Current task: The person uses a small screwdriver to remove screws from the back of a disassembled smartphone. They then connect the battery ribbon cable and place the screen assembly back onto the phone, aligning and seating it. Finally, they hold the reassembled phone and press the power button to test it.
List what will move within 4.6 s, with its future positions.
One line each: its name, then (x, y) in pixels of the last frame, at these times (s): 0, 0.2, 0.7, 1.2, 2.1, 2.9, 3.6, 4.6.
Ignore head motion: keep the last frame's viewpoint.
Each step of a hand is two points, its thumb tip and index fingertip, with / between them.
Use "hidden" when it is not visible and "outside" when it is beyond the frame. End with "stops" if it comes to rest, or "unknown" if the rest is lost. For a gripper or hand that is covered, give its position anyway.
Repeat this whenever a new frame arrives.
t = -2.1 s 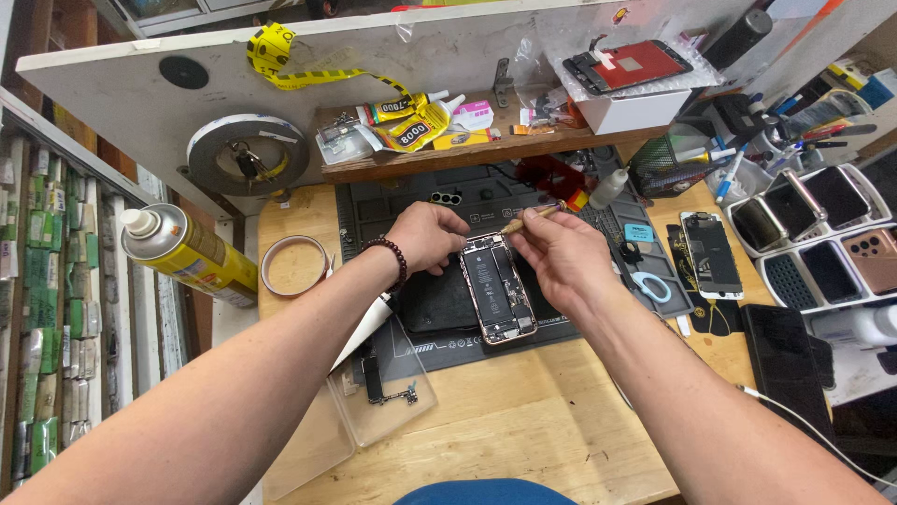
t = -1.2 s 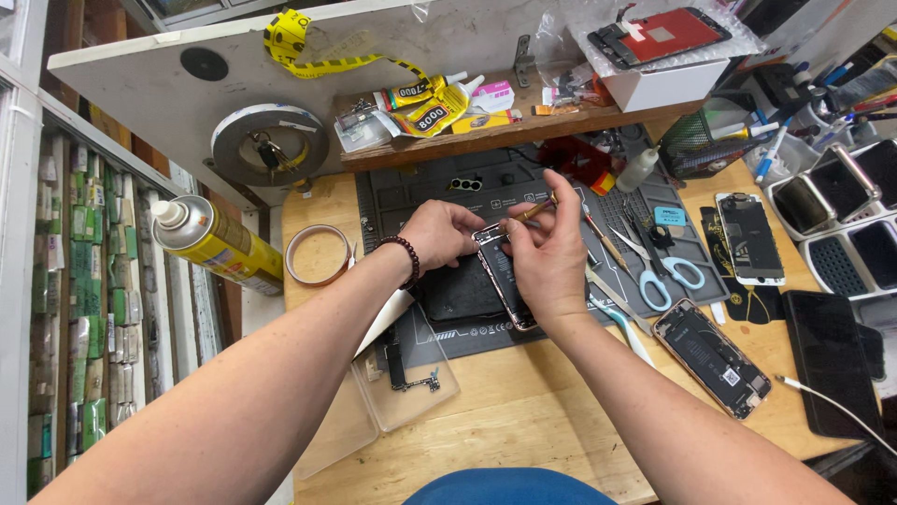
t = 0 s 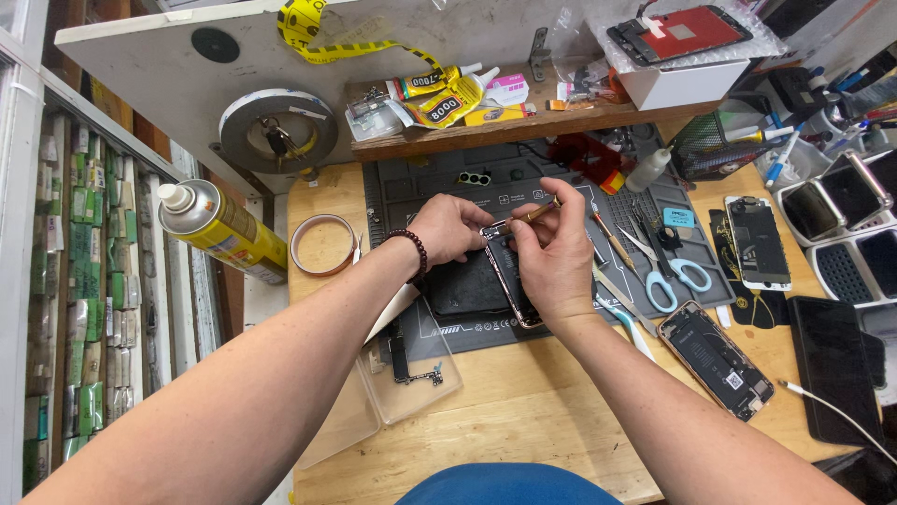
small gold precision screwdriver: (530, 213) (529, 213) (553, 208) (557, 208) (550, 211) (538, 202) (536, 202) (544, 205)
right hand: (516, 223)/(543, 184) (515, 221)/(545, 182) (540, 209)/(580, 175) (546, 209)/(584, 177) (540, 211)/(581, 173) (527, 204)/(565, 168) (525, 209)/(562, 160) (531, 210)/(574, 167)

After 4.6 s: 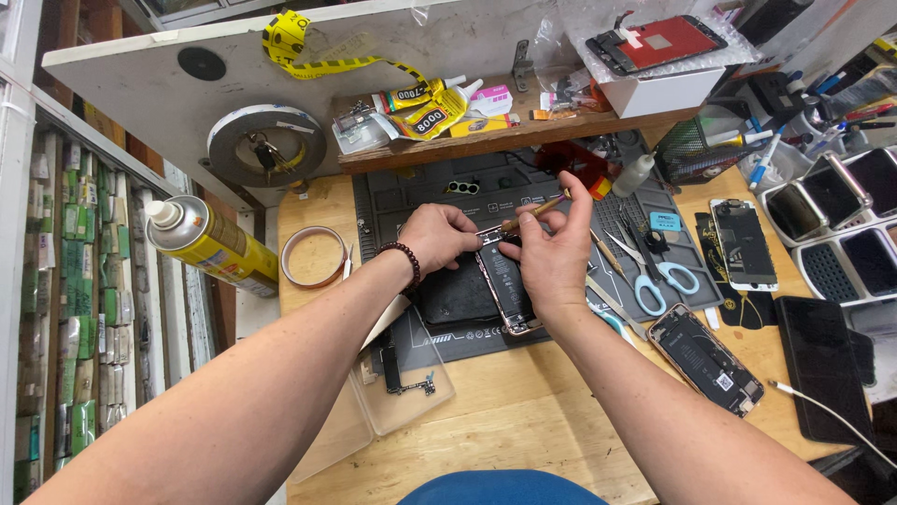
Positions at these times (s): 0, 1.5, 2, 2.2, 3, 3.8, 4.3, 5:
right hand: (521, 218)/(562, 175) (507, 222)/(538, 173) (509, 220)/(540, 172) (511, 217)/(547, 174) (512, 216)/(547, 174) (540, 209)/(574, 188) (532, 210)/(566, 185) (526, 212)/(560, 183)

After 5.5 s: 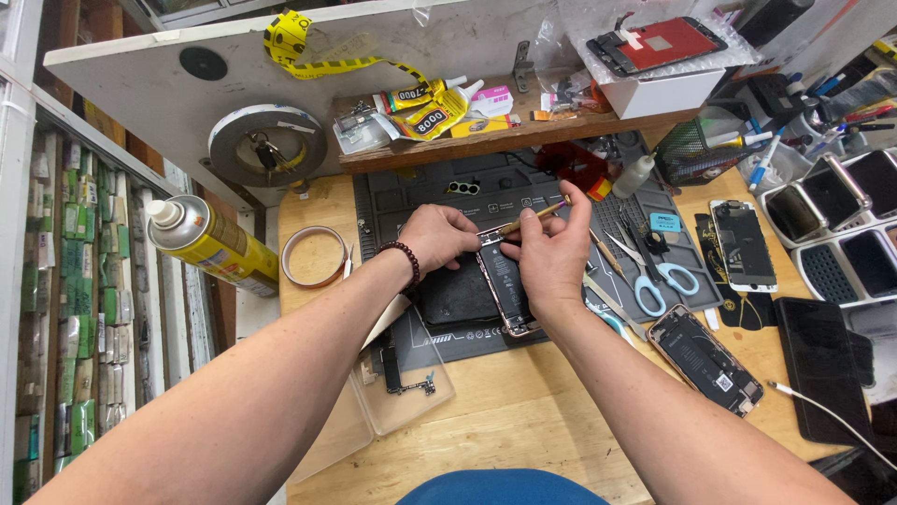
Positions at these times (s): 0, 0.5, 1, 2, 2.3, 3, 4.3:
right hand: (525, 212)/(559, 184) (521, 215)/(556, 183) (524, 214)/(557, 182) (523, 208)/(554, 181) (519, 208)/(554, 178) (510, 211)/(553, 168) (504, 219)/(539, 167)

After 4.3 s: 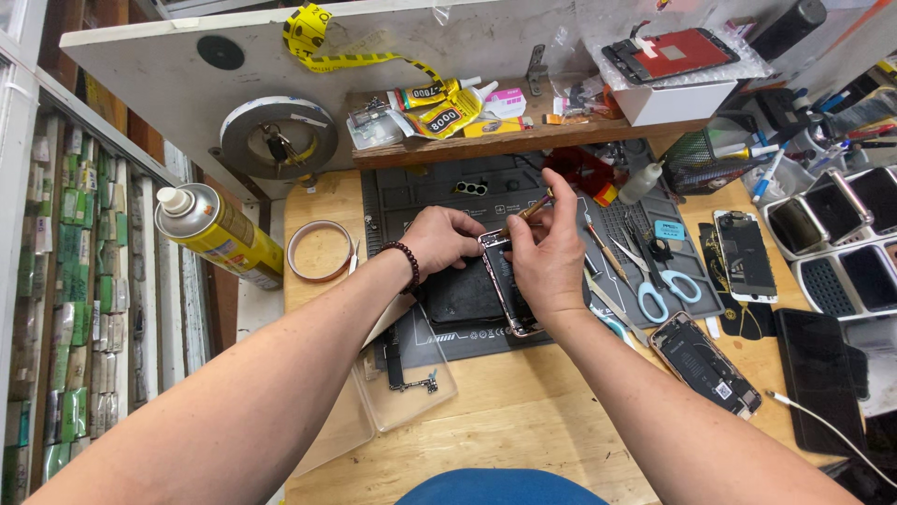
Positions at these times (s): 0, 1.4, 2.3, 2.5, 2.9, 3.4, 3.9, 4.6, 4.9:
small gold precision screwdriver: (526, 213) (515, 214) (515, 216) (508, 217) (489, 219) (492, 219) (490, 215) (512, 189) (505, 190)
left hand: (481, 250)/(486, 238) (485, 247)/(487, 239) (486, 246)/(485, 241) (485, 245)/(481, 242) (487, 245)/(480, 243) (484, 245)/(484, 242) (483, 243)/(485, 239) (475, 273)/(475, 259) (480, 274)/(478, 262)
right hand: (509, 221)/(547, 170) (503, 225)/(531, 173) (502, 227)/(531, 174) (492, 227)/(514, 174) (487, 223)/(483, 184) (490, 221)/(486, 187) (491, 225)/(484, 182) (511, 185)/(533, 169) (504, 187)/(523, 177)

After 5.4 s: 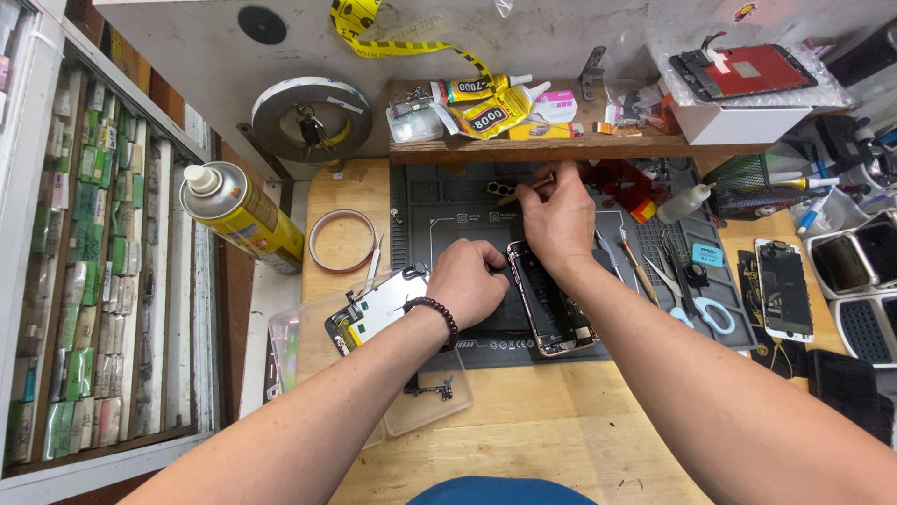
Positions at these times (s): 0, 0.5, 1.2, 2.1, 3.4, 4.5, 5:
small gold precision screwdriver: (523, 192) (560, 217) (557, 230) (561, 231) (561, 233) (586, 216) (586, 224)
left hand: (501, 278)/(499, 265) (510, 248)/(500, 234) (507, 248)/(502, 249) (510, 253)/(503, 254) (511, 254)/(503, 257) (507, 249)/(499, 225) (512, 246)/(507, 239)
right hand: (521, 188)/(544, 177) (567, 207)/(589, 187) (554, 225)/(581, 201) (551, 229)/(589, 199) (555, 227)/(589, 202) (577, 213)/(624, 188) (576, 220)/(629, 193)

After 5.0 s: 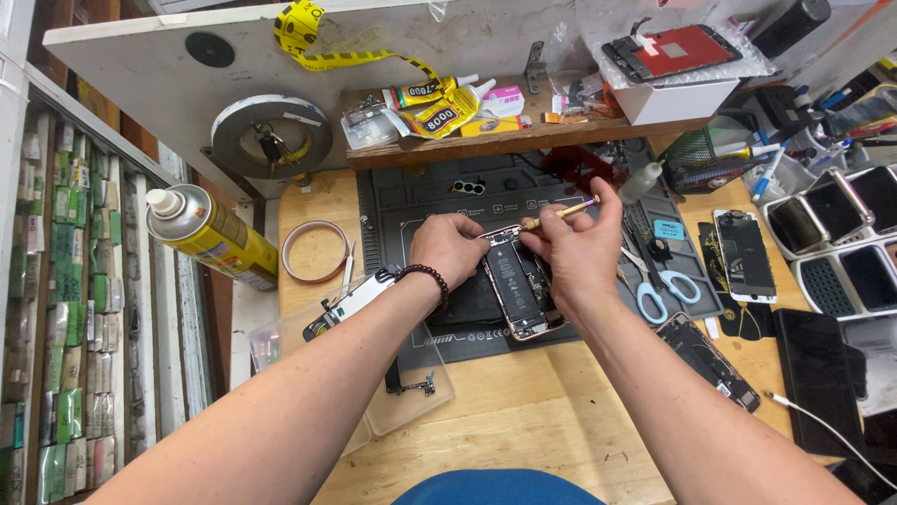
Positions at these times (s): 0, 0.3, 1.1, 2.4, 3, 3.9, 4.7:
small gold precision screwdriver: (555, 215) (552, 211) (532, 203) (528, 202) (539, 199) (537, 207) (537, 208)
right hand: (545, 211)/(593, 181) (546, 203)/(554, 200) (517, 218)/(560, 154) (512, 220)/(550, 157) (521, 204)/(572, 167) (518, 210)/(568, 175) (516, 212)/(566, 176)

